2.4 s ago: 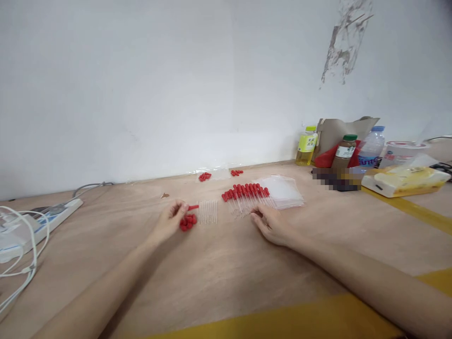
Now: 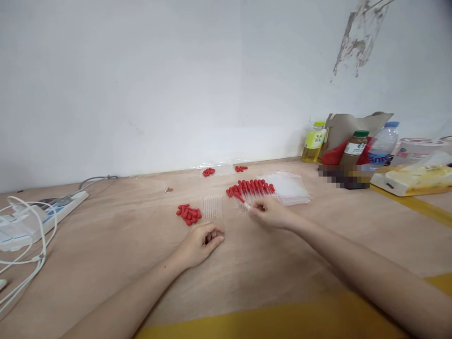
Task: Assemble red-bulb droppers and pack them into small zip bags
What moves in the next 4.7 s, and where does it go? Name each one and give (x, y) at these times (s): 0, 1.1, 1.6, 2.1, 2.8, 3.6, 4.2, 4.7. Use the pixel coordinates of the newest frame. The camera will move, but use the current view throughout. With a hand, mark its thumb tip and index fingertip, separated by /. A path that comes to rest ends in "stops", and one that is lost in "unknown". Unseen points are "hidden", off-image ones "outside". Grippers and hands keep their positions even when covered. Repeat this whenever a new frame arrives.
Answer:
red rubber bulb: hidden hidden hidden (170, 198) (207, 215) (217, 228) (216, 228) (221, 235)
clear glass dropper tube: hidden hidden hidden hidden (245, 207) (232, 229) (232, 227) (233, 232)
left hand: (222, 237)/(225, 231) (222, 239)/(227, 237) (223, 239)/(227, 237) (183, 199)/(178, 203) (202, 216)/(205, 211) (221, 230)/(220, 230) (220, 230)/(221, 228) (223, 236)/(226, 238)
right hand: (250, 211)/(255, 220) (229, 199)/(232, 199) (221, 205)/(225, 201) (222, 202)/(225, 202) (254, 206)/(249, 201) (242, 231)/(236, 232) stops

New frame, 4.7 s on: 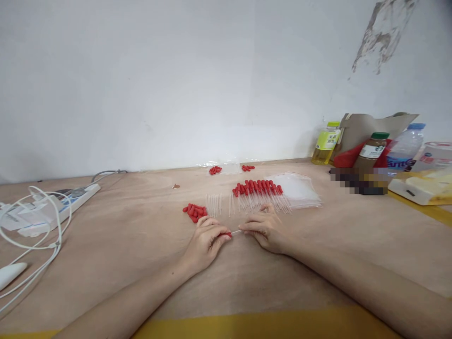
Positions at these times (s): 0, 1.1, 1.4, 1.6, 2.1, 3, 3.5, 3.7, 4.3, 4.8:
red rubber bulb: (227, 234) (247, 191) (242, 187) hidden hidden hidden hidden hidden hidden hidden
clear glass dropper tube: (239, 232) (254, 203) hidden hidden hidden hidden hidden hidden hidden hidden
red rubber bulb: hidden hidden hidden hidden hidden (201, 217) (213, 213) (229, 236) (227, 226) (227, 223)
clear glass dropper tube: hidden hidden hidden hidden hidden (250, 213) (250, 214) (252, 214) (245, 223) (241, 223)
left hand: (229, 235)/(232, 237) (229, 253)/(237, 233) (231, 257)/(242, 238) (231, 256)/(241, 238) (231, 257)/(240, 238) (206, 215)/(209, 212) (210, 217)/(218, 214) (221, 238)/(230, 239) (226, 227)/(228, 222) (227, 226)/(232, 224)
right hand: (249, 229)/(241, 231) (256, 205)/(258, 212) (245, 191)/(248, 197) (244, 193)/(248, 199) (234, 200)/(234, 202) (262, 217)/(254, 210) (262, 216)/(257, 217) (263, 217)/(259, 218) (259, 223)/(248, 221) (255, 227)/(244, 223)

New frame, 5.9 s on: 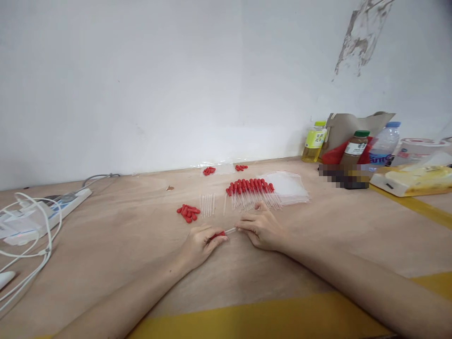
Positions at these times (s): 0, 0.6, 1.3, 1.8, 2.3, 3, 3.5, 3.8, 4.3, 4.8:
red rubber bulb: (220, 234) (220, 235) (224, 186) (224, 191) (216, 193) stops
clear glass dropper tube: (232, 231) (230, 234) (228, 197) (223, 201) (217, 206) stops
red rubber bulb: hidden hidden hidden hidden hidden hidden (194, 213) (206, 209) (220, 221) (222, 228)
clear glass dropper tube: hidden hidden hidden hidden hidden hidden (246, 208) (243, 211) (237, 220) (235, 226)
left hand: (226, 238)/(226, 237) (226, 237)/(227, 236) (221, 239)/(230, 230) (221, 238)/(230, 230) (221, 238)/(230, 230) (192, 205)/(195, 205) (199, 211)/(201, 209) (207, 213)/(207, 210) (220, 223)/(220, 220) (226, 231)/(229, 230)
right hand: (243, 227)/(238, 230) (236, 234)/(236, 240) (228, 195)/(231, 199) (225, 198)/(230, 201) (222, 194)/(228, 200) (235, 192)/(239, 193) (250, 210)/(245, 205) (250, 214)/(246, 215) (246, 223)/(244, 224) (242, 227)/(239, 228)

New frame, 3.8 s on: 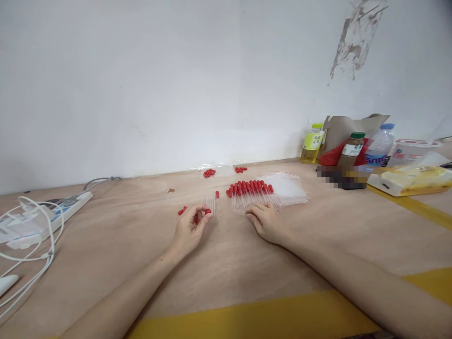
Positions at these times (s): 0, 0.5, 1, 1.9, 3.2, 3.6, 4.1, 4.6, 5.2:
red rubber bulb: (207, 211) (221, 223) (223, 229) (221, 234) hidden hidden (223, 194) stops
clear glass dropper tube: (243, 213) (237, 222) (236, 227) (234, 232) hidden hidden hidden hidden hidden
clear glass dropper tube: hidden hidden hidden hidden hidden hidden (234, 197) (242, 220) (237, 228)
left hand: (209, 215)/(209, 211) (221, 225)/(221, 221) (227, 232)/(230, 232) (227, 234)/(231, 234) (222, 238)/(230, 232) (190, 209)/(187, 209) (186, 212)/(181, 219) (219, 237)/(216, 237) (225, 231)/(226, 233)
right hand: (250, 215)/(246, 216) (247, 224)/(244, 225) (243, 228)/(240, 229) (237, 231)/(238, 237) (216, 200)/(219, 201) (219, 203)/(220, 203) (239, 191)/(238, 192) (254, 222)/(250, 223) (249, 228)/(247, 231)

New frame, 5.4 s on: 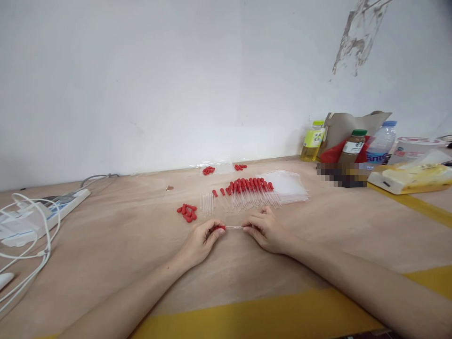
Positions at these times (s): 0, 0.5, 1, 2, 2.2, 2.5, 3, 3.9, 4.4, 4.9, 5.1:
red rubber bulb: (220, 228) (222, 232) (220, 234) (225, 190) hidden hidden hidden hidden hidden hidden hidden
red rubber bulb: hidden hidden hidden hidden hidden hidden (178, 206) (203, 214) (218, 224) (217, 225) (219, 230)
clear glass dropper tube: hidden hidden hidden hidden hidden hidden hidden (243, 209) (232, 224) (231, 225) (231, 229)
left hand: (223, 229)/(226, 230) (226, 234)/(229, 235) (226, 236)/(229, 235) (220, 244)/(228, 229) (220, 244)/(229, 229) (202, 218)/(203, 220) (185, 206)/(188, 207) (203, 216)/(206, 212) (219, 227)/(221, 226) (219, 229)/(223, 225) (220, 231)/(225, 230)
right hand: (247, 228)/(245, 231) (245, 226)/(242, 230) (241, 230)/(244, 237) (223, 196)/(232, 199) (222, 197)/(229, 200) (214, 200)/(219, 200) (219, 203)/(220, 205) (252, 214)/(249, 214) (242, 227)/(241, 228) (243, 229)/(240, 231) (241, 230)/(236, 231)

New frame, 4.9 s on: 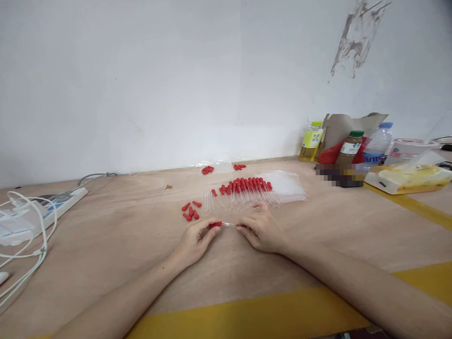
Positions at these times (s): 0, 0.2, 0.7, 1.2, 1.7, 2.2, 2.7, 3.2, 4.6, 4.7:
red rubber bulb: (216, 224) (217, 229) (218, 236) (219, 221) (226, 182) hidden hidden hidden hidden hidden
clear glass dropper tube: (230, 224) (230, 228) (231, 232) (228, 224) (231, 193) hidden hidden hidden hidden hidden
red rubber bulb: (186, 207) (186, 207) (186, 207) (186, 207) (186, 207) (186, 206) (180, 202) (214, 218) (220, 236) (220, 235)
clear glass dropper tube: hidden hidden hidden hidden hidden hidden hidden (242, 206) (233, 233) (233, 233)
left hand: (218, 228)/(222, 224) (219, 231)/(224, 229) (223, 238)/(224, 238) (219, 224)/(226, 218) (183, 204)/(183, 202) (187, 207)/(190, 204) (180, 204)/(179, 195) (217, 224)/(214, 223) (226, 237)/(228, 238) (226, 238)/(228, 239)
right hand: (242, 228)/(238, 230) (240, 229)/(235, 230) (241, 228)/(237, 232) (236, 226)/(235, 232) (231, 194)/(234, 200) (221, 194)/(225, 197) (213, 202)/(213, 204) (246, 211)/(239, 206) (241, 230)/(242, 236) (239, 231)/(243, 238)

